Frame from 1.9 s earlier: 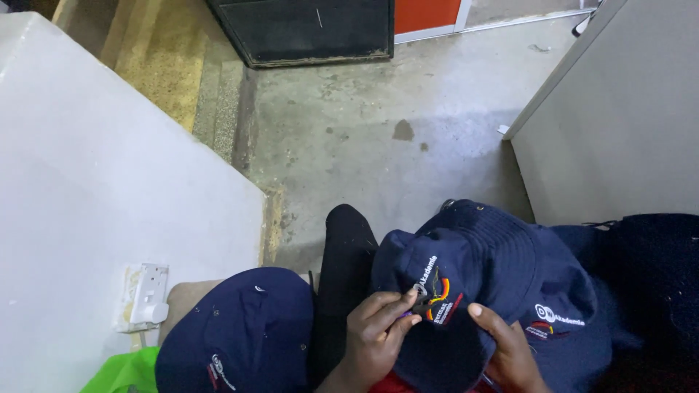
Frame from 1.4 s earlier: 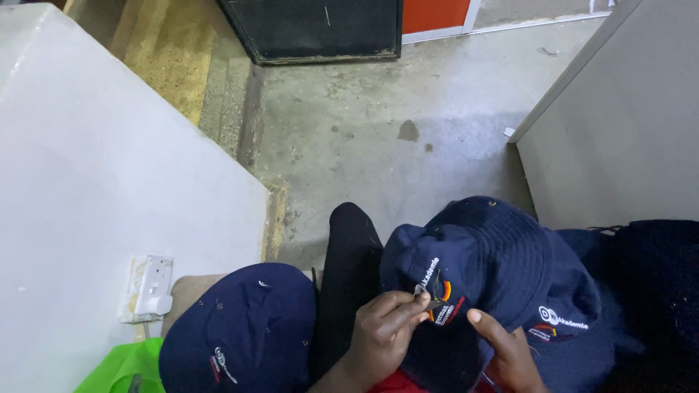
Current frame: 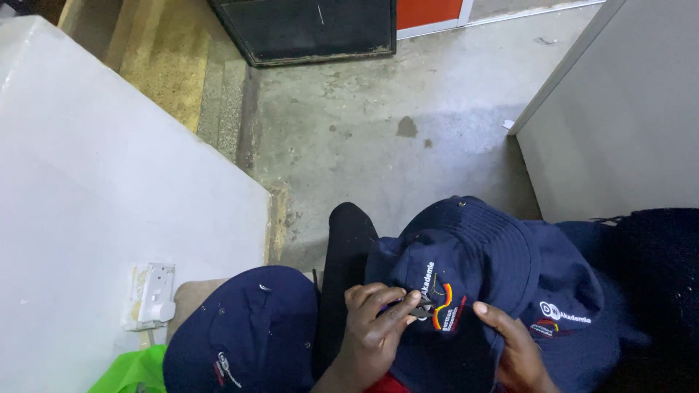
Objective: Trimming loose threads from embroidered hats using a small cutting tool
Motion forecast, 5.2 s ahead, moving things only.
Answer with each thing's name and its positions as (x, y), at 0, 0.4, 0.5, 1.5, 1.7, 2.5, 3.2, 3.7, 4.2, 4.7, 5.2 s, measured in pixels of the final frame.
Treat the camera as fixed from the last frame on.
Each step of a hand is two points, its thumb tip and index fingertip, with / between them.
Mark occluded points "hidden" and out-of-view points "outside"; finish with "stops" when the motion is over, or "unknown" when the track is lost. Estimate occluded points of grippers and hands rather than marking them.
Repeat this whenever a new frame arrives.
purple thread snips: (411, 310) (411, 310) (410, 309) (417, 312) (416, 314) (417, 310) (416, 303) (392, 290) (404, 303) (417, 317) (390, 295)
left hand: (411, 320)/(419, 294) (416, 319)/(423, 294) (417, 319)/(423, 294) (419, 321)/(426, 299) (421, 321)/(425, 300) (420, 318)/(426, 300) (417, 309)/(420, 288) (401, 300)/(398, 276) unknown
right hand: (484, 310)/(459, 313) (485, 308)/(459, 300) (486, 309)/(464, 304) (476, 312)/(452, 306) (476, 311)/(452, 308) (474, 314)/(456, 301) (479, 316)/(461, 313) (487, 339)/(485, 325) (485, 319)/(478, 310) (479, 327)/(473, 320) (476, 338)/(475, 326)

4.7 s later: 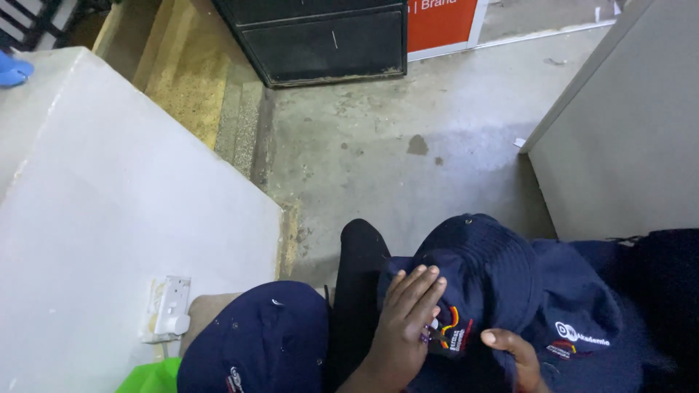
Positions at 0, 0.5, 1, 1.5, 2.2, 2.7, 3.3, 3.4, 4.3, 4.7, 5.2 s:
purple thread snips: (429, 333) (402, 310) (424, 320) (434, 318) (435, 318) (437, 324) (437, 335) (440, 334) (438, 326) (439, 325) (426, 332)
left hand: (437, 322)/(444, 282) (403, 298)/(407, 294) (430, 329)/(430, 291) (433, 329)/(431, 301) (431, 327)/(434, 300) (438, 334)/(438, 306) (446, 341)/(439, 312) (446, 340)/(439, 312) (442, 329)/(438, 307) (442, 330)/(435, 308) (431, 338)/(427, 312)
right hand: (492, 346)/(486, 338) (489, 357)/(488, 345) (491, 330)/(474, 327) (482, 330)/(465, 326) (481, 335)/(467, 329) (491, 319)/(472, 321) (478, 343)/(479, 320) (478, 345)/(479, 322) (474, 316)/(450, 306) (477, 318)/(455, 309) (501, 307)/(470, 303)

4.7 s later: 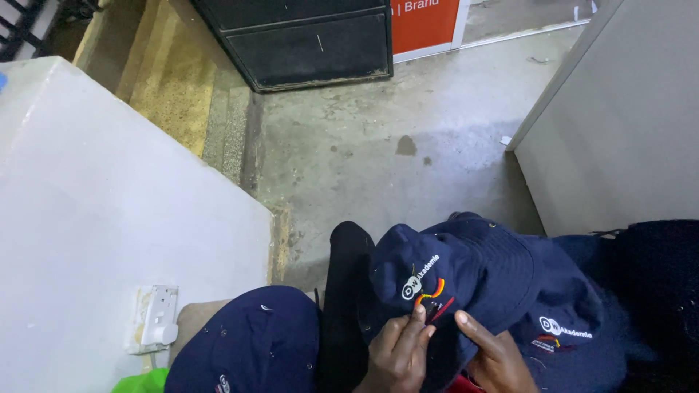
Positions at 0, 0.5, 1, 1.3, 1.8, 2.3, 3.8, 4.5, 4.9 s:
navy embroidered bucket hat: (452, 288) (454, 294) (460, 297) (463, 308) stops
purple thread snips: (425, 324) (413, 332) (428, 344) (409, 322) (414, 331) (415, 334) (419, 332) (407, 330) (405, 330)
left hand: (429, 329)/(420, 307) (417, 337)/(413, 312) (435, 348)/(430, 322) (409, 335)/(411, 312) (409, 339)/(418, 315) (414, 345)/(420, 322) (417, 342)/(425, 322) (409, 342)/(413, 318) (408, 339)/(412, 315)
right hand: (463, 316)/(442, 307) (486, 303)/(457, 301) (493, 328)/(487, 321) (509, 323)/(495, 312) (501, 332)/(497, 313) (501, 330)/(492, 314) (485, 317)/(462, 311) (494, 331)/(486, 321) (493, 331)/(485, 318)

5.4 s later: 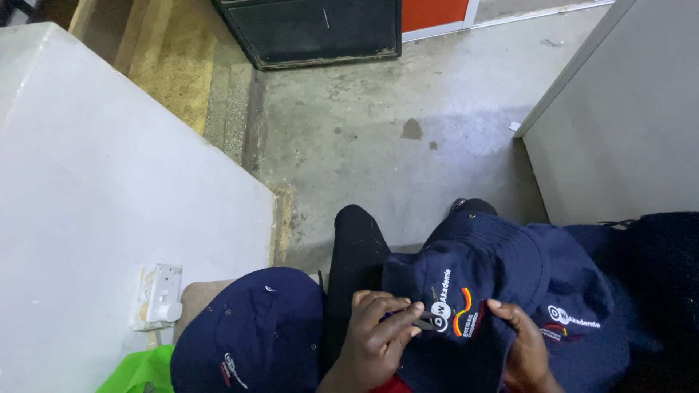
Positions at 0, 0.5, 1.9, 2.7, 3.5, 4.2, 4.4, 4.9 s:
left hand: (415, 331)/(422, 306) (422, 324)/(425, 311) (426, 328)/(428, 307) (421, 330)/(424, 311) (422, 317)/(421, 304) (426, 328)/(421, 305) stops
right hand: (499, 317)/(490, 308) (493, 320)/(485, 311) (490, 327)/(482, 314) (488, 323)/(479, 311) (489, 323)/(477, 315) (494, 327)/(488, 314) stops

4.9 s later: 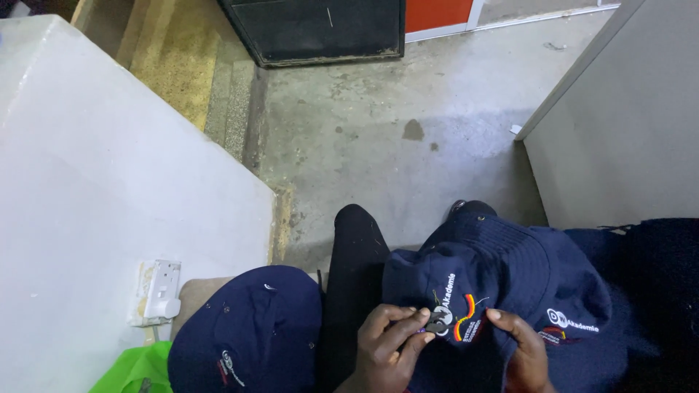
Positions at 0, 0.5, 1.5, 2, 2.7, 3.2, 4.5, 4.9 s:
left hand: (428, 336)/(424, 315) (429, 336)/(424, 316) (432, 335)/(428, 316) (427, 325)/(427, 315) (421, 325)/(418, 314) (421, 323)/(420, 313) (407, 297)/(413, 268) (413, 319)/(421, 294)
right hand: (494, 331)/(487, 320) (495, 333)/(487, 323) (493, 332)/(485, 320) (495, 332)/(488, 322) (498, 335)/(492, 324) (495, 335)/(489, 325) (485, 318)/(475, 318) (486, 316)/(479, 314)

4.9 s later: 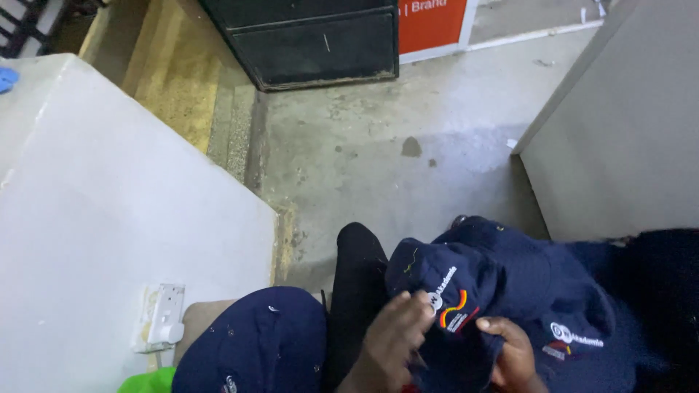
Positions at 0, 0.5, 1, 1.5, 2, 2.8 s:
navy embroidered bucket hat: (467, 301) (517, 290) (521, 276) (524, 274) (527, 285) (514, 291)
purple thread snips: hidden (360, 296) (387, 366) (387, 366) (387, 366) hidden
left hand: (416, 331)/(422, 306) (368, 307)/(351, 286) (359, 375)/(370, 360) (379, 343)/(386, 336) (420, 262)/(417, 253) (399, 301)/(411, 313)
right hand: (491, 325)/(483, 322) (557, 323)/(546, 301) (556, 320)/(532, 288) (554, 321)/(545, 292) (534, 342)/(519, 317) (498, 365)/(482, 354)

